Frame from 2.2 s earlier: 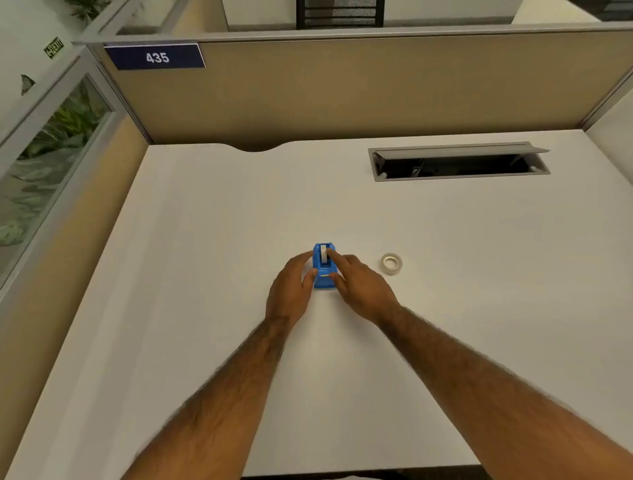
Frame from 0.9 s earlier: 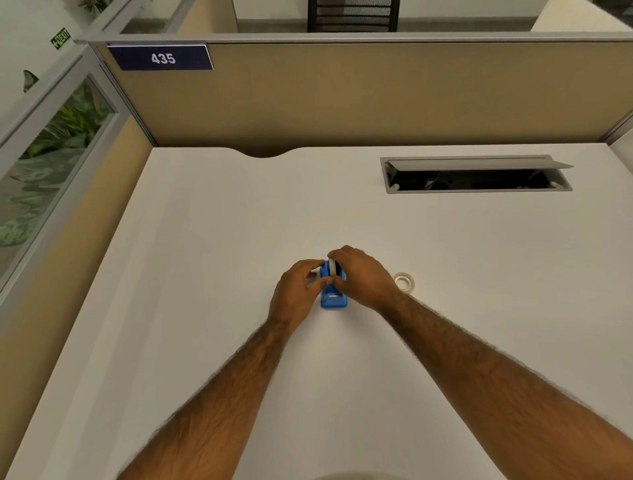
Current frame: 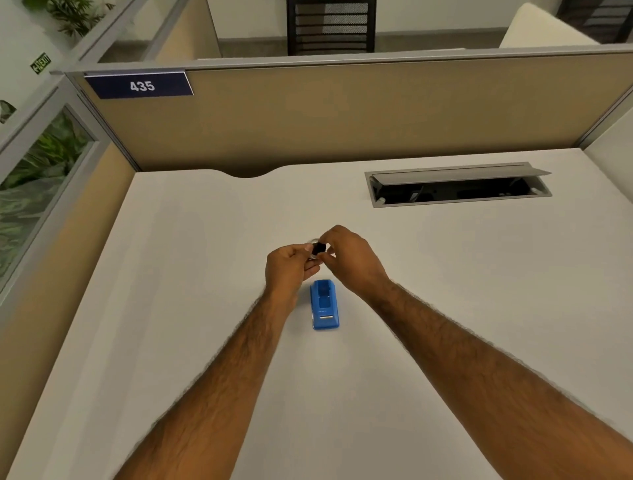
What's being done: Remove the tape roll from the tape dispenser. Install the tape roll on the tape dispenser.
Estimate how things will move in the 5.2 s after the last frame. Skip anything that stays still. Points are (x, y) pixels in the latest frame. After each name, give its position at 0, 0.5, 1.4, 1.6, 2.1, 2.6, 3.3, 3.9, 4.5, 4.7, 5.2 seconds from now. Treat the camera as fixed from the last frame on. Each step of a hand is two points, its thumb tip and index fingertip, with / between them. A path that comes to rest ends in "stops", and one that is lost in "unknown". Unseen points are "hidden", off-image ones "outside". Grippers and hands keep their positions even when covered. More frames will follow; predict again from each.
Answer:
white tape roll: (315, 246) (315, 225) (315, 231) stops
clear tape roll: (395, 298) (395, 298) (395, 298) (395, 298) (395, 298) (388, 292) (356, 263) (323, 264) (322, 265) (322, 268) (326, 276)
small black tape spindle: (318, 248) (331, 250) (320, 274) (322, 281) (324, 280) (317, 272) (320, 267) (318, 263) (320, 268) (320, 270) (322, 274)
left hand: (308, 245)/(314, 245) (313, 224)/(308, 225) (315, 259)/(322, 273) (317, 271)/(324, 280) (320, 278)/(321, 276) (314, 275)/(313, 268) (317, 268)/(318, 266) (316, 262)/(316, 255) (317, 266)/(318, 259) (316, 270)/(318, 263) (323, 279)/(322, 272)
right hand: (320, 250)/(320, 245) (333, 255)/(333, 249) (323, 277)/(323, 272) (325, 287)/(322, 277) (336, 281)/(333, 271) (382, 306)/(391, 290) (347, 273)/(353, 249) (320, 268)/(319, 245) (323, 274)/(322, 249) (321, 280)/(320, 254) (324, 291)/(321, 263)

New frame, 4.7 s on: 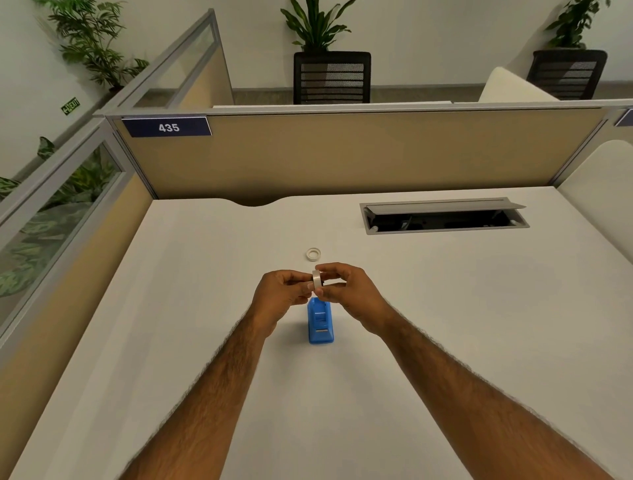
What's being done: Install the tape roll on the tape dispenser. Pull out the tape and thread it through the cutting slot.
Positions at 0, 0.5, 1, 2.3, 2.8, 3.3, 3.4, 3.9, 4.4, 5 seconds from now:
clear tape roll: (318, 283) (321, 292) (321, 302) stops
small black tape spindle: (316, 285) (317, 290) (317, 302) hidden hidden hidden hidden (316, 307) stops
left hand: (312, 284)/(313, 278) (318, 294)/(317, 288) (316, 305)/(313, 297) (319, 310)/(309, 293) (324, 314)/(316, 298) stops
right hand: (316, 293)/(316, 271) (319, 305)/(317, 281) (319, 312)/(318, 292) (318, 315)/(320, 291) (323, 296)/(323, 297) (323, 307)/(323, 299) (323, 302)/(323, 298) (327, 294)/(324, 297) (322, 299)/(321, 296) (323, 308)/(323, 297)

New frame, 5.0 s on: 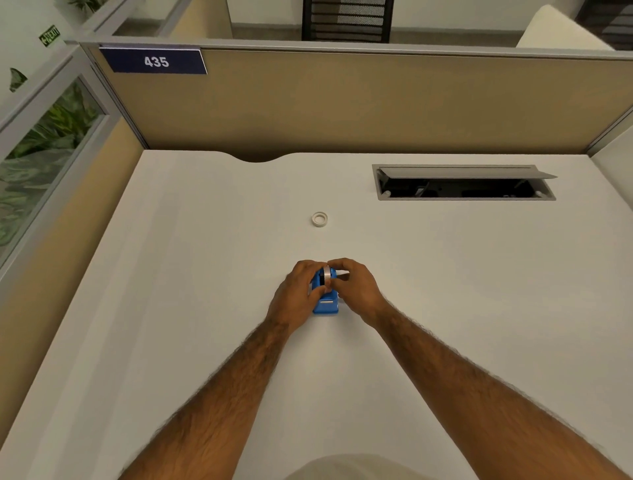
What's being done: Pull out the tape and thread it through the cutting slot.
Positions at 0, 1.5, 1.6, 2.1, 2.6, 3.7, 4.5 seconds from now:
right hand: (330, 279)/(330, 266) (339, 273)/(335, 271) (336, 271)/(335, 270) (333, 268)/(336, 268) (330, 266)/(334, 267) (327, 264)/(335, 270) (324, 264)/(333, 267)

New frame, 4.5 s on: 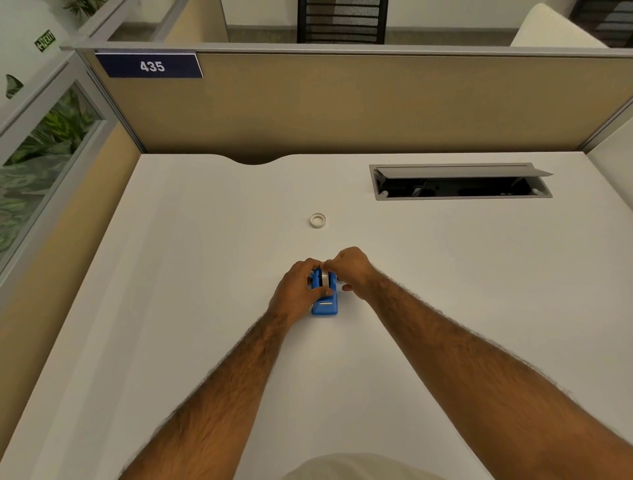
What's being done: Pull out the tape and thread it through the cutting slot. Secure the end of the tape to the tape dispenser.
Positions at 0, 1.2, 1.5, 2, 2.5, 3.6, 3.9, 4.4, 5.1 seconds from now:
left hand: (332, 291)/(320, 270) (323, 277)/(323, 267) (324, 272)/(324, 268) (324, 269)/(323, 269) (318, 272)/(324, 263) (331, 289)/(324, 269) (331, 294)/(324, 271) (332, 291)/(323, 271) (328, 295)/(323, 273)
right hand: (323, 265)/(331, 268) (330, 270)/(336, 274) (326, 280)/(334, 276) (326, 288)/(331, 280) (326, 284)/(331, 279) (327, 277)/(326, 273) (331, 265)/(331, 268) (323, 291)/(328, 271) (328, 267)/(330, 272)

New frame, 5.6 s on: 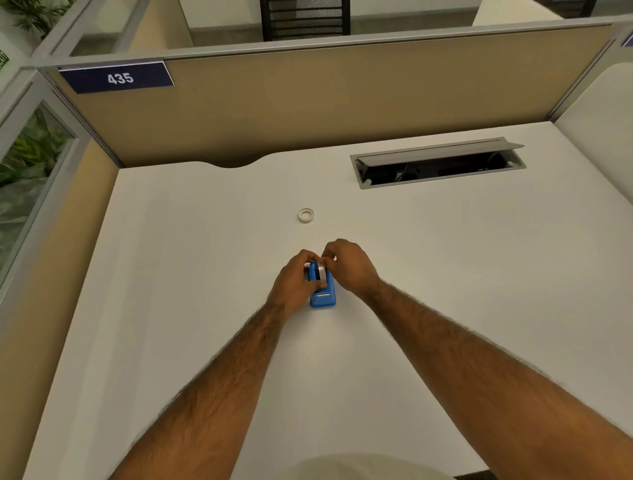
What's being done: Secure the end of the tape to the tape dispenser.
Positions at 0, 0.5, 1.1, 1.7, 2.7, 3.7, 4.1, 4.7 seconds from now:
left hand: (327, 286)/(318, 265) (322, 283)/(316, 259) (320, 264)/(322, 260) (318, 263)/(321, 259) (328, 301)/(314, 260) stops
right hand: (326, 257)/(325, 262) (329, 264)/(325, 265) (333, 274)/(331, 278) (323, 273)/(321, 285) (328, 288)/(322, 289) (331, 301)/(324, 302) stops

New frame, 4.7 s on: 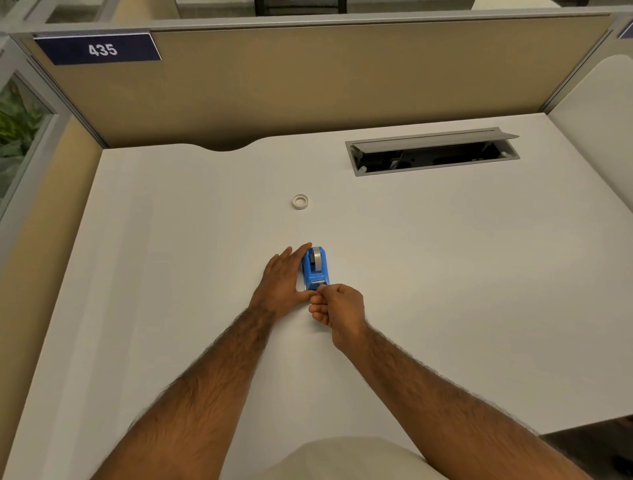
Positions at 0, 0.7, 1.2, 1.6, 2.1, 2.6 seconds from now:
right hand: (325, 289)/(316, 293) (327, 297)/(320, 300) (336, 277)/(313, 298) (319, 276)/(311, 295) (321, 284)/(314, 290) (321, 289)/(312, 293)

